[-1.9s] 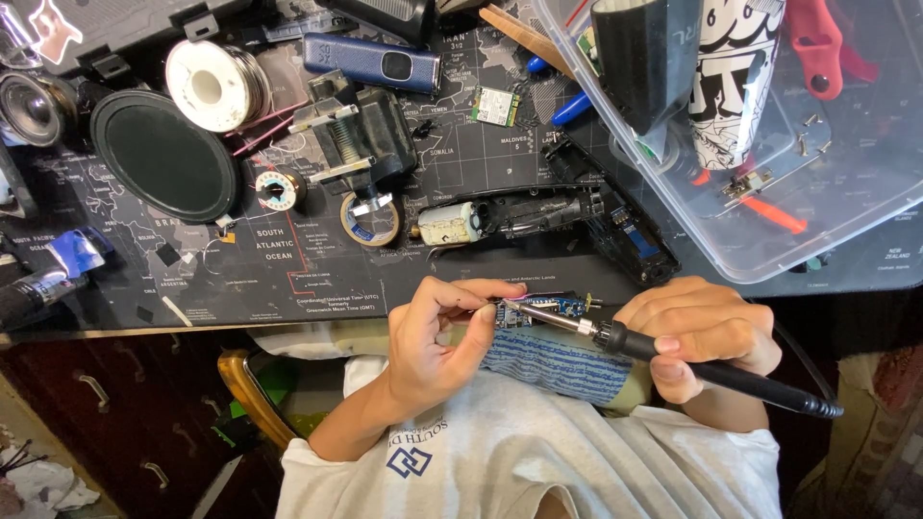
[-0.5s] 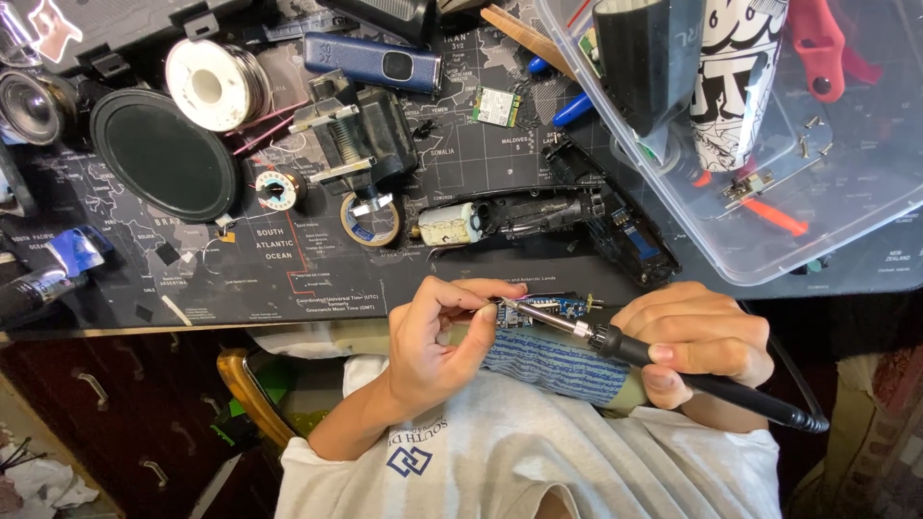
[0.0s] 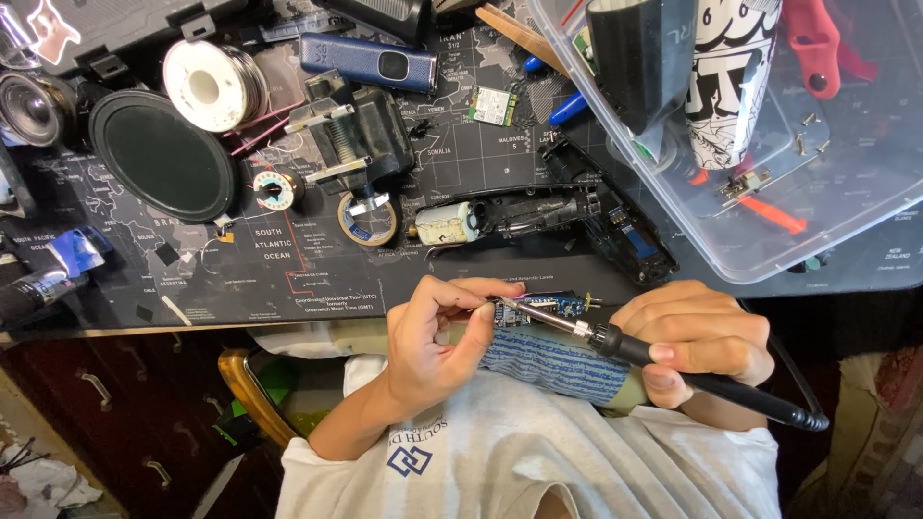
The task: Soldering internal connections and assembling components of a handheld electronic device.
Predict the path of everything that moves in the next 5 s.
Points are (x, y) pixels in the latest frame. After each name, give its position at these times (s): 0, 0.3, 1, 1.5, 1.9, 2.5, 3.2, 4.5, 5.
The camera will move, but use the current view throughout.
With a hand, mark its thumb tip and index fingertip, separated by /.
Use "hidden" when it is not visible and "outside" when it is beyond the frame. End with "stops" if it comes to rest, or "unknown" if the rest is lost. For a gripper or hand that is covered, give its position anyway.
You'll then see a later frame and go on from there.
black soldering iron: (652, 358) (648, 358) (683, 351) (685, 349) (679, 347) (576, 330) (579, 321) (579, 328) (582, 339)
small blue circuit board: (541, 308) (541, 309) (537, 310) (538, 309) (536, 309) (527, 317) (527, 316) (520, 299) (523, 298)
left hand: (489, 307)/(476, 309) (488, 307)/(475, 311) (490, 307)/(474, 312) (489, 308)/(476, 309) (489, 307)/(473, 313) (484, 307)/(489, 303) (481, 305)/(488, 300) (475, 289)/(475, 283) (479, 288)/(477, 284)
right hand: (651, 366)/(663, 362) (644, 362)/(658, 358) (723, 364)/(729, 356) (728, 377)/(732, 355) (724, 386)/(726, 357) (519, 331)/(533, 362) (526, 323)/(543, 356) (528, 318)/(550, 356) (520, 319)/(559, 353)

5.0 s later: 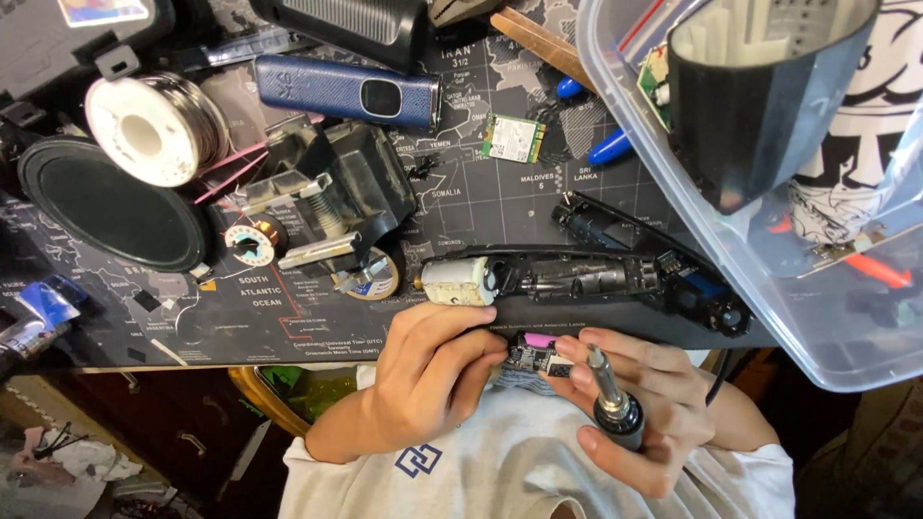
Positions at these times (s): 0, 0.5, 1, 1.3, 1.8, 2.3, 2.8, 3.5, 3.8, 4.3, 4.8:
black soldering iron: (617, 411) (616, 409) (613, 392) (611, 391) (605, 389) (595, 386) (593, 373) (609, 385) stops
small blue circuit board: (548, 359) (548, 356) (544, 360) (547, 372) (547, 386) (552, 385) (551, 383) (553, 380) (552, 389) stops
left hand: (497, 349)/(495, 340) (503, 352)/(495, 342) (497, 353)/(496, 339) (506, 354)/(509, 351) (504, 364)/(501, 367) (511, 364)/(497, 370) (513, 360)/(507, 361) (458, 372)/(469, 369) (471, 359)/(477, 362) (474, 356)/(476, 365) (482, 362)/(489, 363)
right hand: (544, 373)/(592, 436) (546, 374)/(590, 435) (550, 380)/(576, 428) (544, 377)/(574, 432) (548, 381)/(566, 433) (549, 379)/(567, 431) (550, 368)/(566, 413) (550, 379)/(574, 426) (550, 380)/(577, 438) (550, 378)/(569, 435) (546, 377)/(565, 435)

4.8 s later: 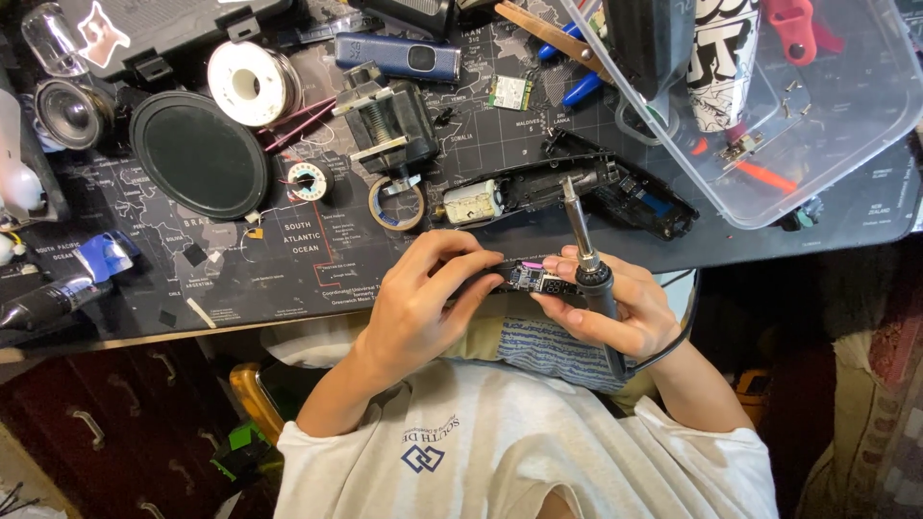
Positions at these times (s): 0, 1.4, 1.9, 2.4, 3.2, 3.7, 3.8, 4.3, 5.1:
black soldering iron: (594, 280) (615, 302) (660, 339) (672, 339) outside outside outside stops
strip of black tape: (787, 222) (787, 222) (787, 222) (787, 222) (787, 222) (787, 222) (787, 222) (787, 220) (601, 355)
left hand: (492, 263)/(499, 257) (491, 262)/(495, 262) (490, 256)/(488, 255) (494, 267)/(490, 254) (523, 284)/(498, 238) (498, 340)/(450, 272) (477, 348)/(425, 283) (427, 346)/(379, 285) (585, 371)/(616, 377)
right hand: (544, 291)/(563, 317) (572, 367)/(581, 346) (666, 359)/(670, 335) (687, 358)/(697, 339) outside outside outside (809, 220)/(818, 221) (605, 326)/(616, 337)

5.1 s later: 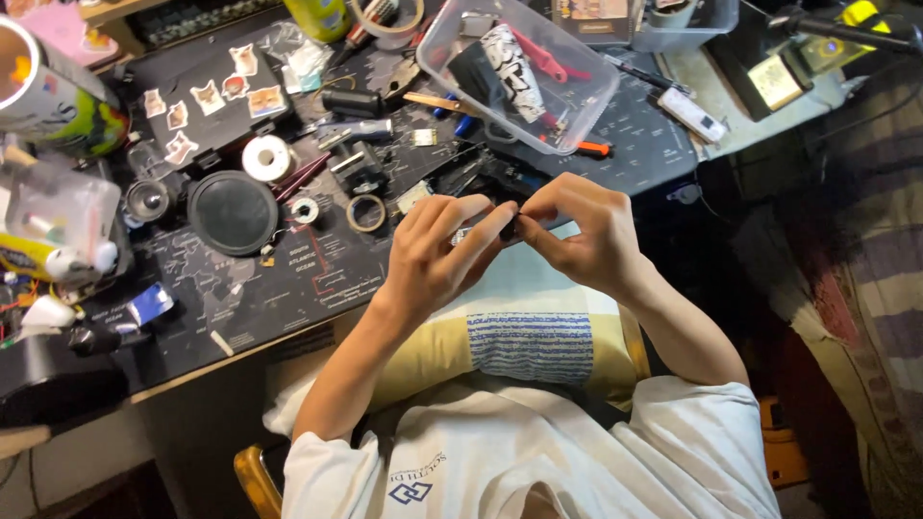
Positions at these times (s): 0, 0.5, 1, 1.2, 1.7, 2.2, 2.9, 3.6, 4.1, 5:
scissors with clear handles: (450, 105) (450, 105) (450, 105) (429, 102) (453, 108) (389, 13) (329, 238) (317, 243) (357, 258) (375, 255)
strip of black tape: (512, 226) (391, 282) (306, 281) (310, 268) (309, 252) (309, 253) (321, 262) (322, 259) (275, 260) (265, 292)
clear plastic bin of parts: (518, 72) (518, 72) (518, 72) (519, 54) (558, 50) (531, 57) (546, 60) stops
left hand: (498, 223)/(511, 210) (380, 270)/(382, 274) (280, 278)/(291, 283) (282, 265)/(287, 262) (279, 249)/(280, 246) (281, 246)/(280, 238) (298, 276)/(292, 260) (292, 265)/(290, 264) (241, 279)/(246, 277) (225, 316)/(236, 315)
right hand: (510, 212)/(521, 221) (401, 278)/(400, 276) (430, 160)/(419, 159) (450, 102)/(450, 105) (469, 123)/(493, 108) (404, 39)/(410, 34) (306, 275)/(305, 256) (304, 274)/(285, 233) (362, 297)/(348, 247) (391, 269)/(381, 263)

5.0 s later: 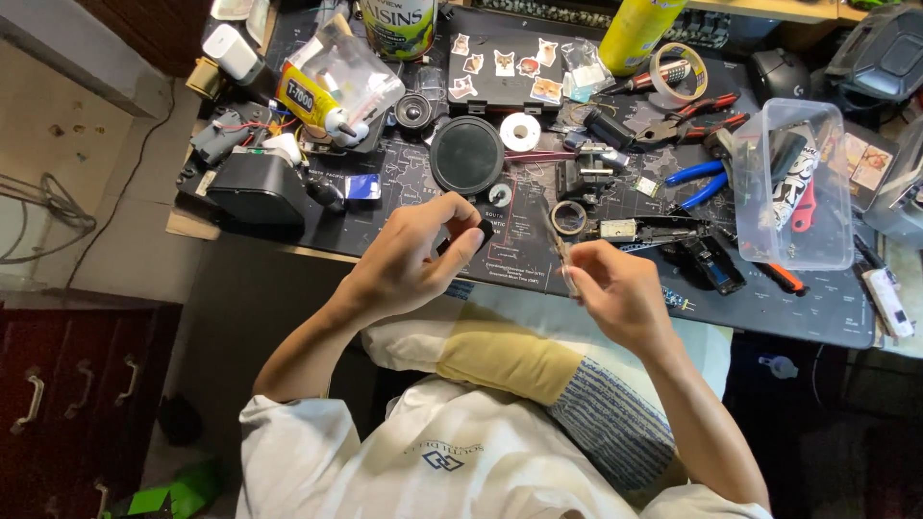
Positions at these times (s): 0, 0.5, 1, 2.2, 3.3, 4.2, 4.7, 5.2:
scissors with clear handles: (564, 254) (585, 248) (589, 255) (554, 288) (576, 260) (591, 259) (592, 265) (619, 275)
strip of black tape: (483, 231) (506, 211) (525, 227) (528, 240) (474, 226) hidden hidden hidden
small snippet of black tape: hidden hidden hidden hidden hidden hidden (534, 251) (570, 234)
left hand: (474, 231)/(477, 235) (497, 213)/(494, 218) (519, 228)/(514, 233) (521, 246)/(519, 249) (472, 230)/(466, 225) (524, 221)/(523, 235) (526, 239)/(519, 242) (566, 245)/(565, 246)
right hand: (569, 273)/(565, 264) (581, 273)/(576, 252) (595, 296)/(602, 267) (564, 327)/(574, 318) (591, 280)/(607, 277) (631, 269)/(627, 268) (644, 272)/(629, 273) (661, 290)/(652, 290)

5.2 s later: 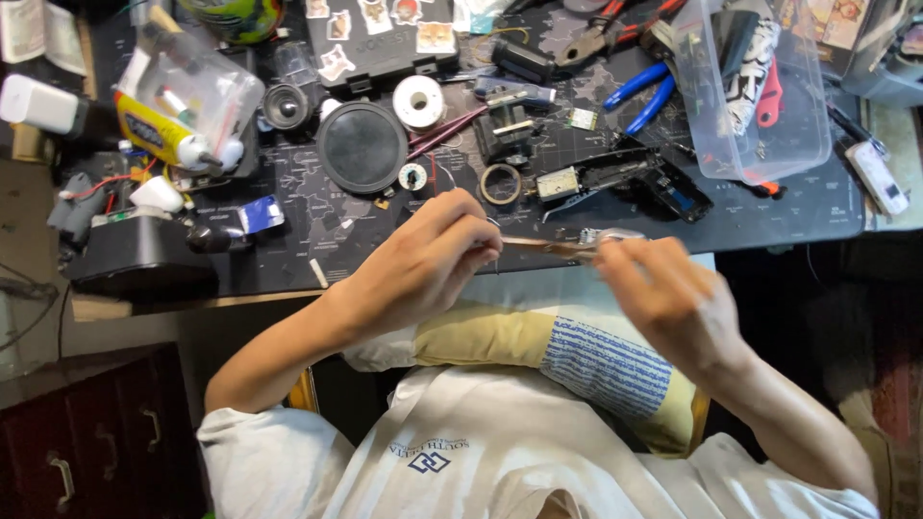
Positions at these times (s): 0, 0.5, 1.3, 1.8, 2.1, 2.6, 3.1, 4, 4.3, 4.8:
scissors with clear handles: (568, 249) (728, 235) (696, 199) stops
small snippet of black tape: (495, 231) (576, 255) (599, 250) (599, 215) (585, 214) (582, 216) (582, 216) (586, 219) (584, 222) (580, 224)
left hand: (493, 244)/(491, 246) (568, 251)/(570, 260) (573, 252)/(594, 252) (560, 250)/(564, 232) (580, 243)/(572, 226) (584, 238)/(575, 225) stops
right hand: (618, 253)/(607, 257) (755, 244)/(765, 244) (613, 252)/(605, 241) (608, 211)/(605, 219) (596, 208)/(593, 214) (592, 208)/(587, 214) (590, 210)/(587, 215) (593, 215)/(590, 218) stops

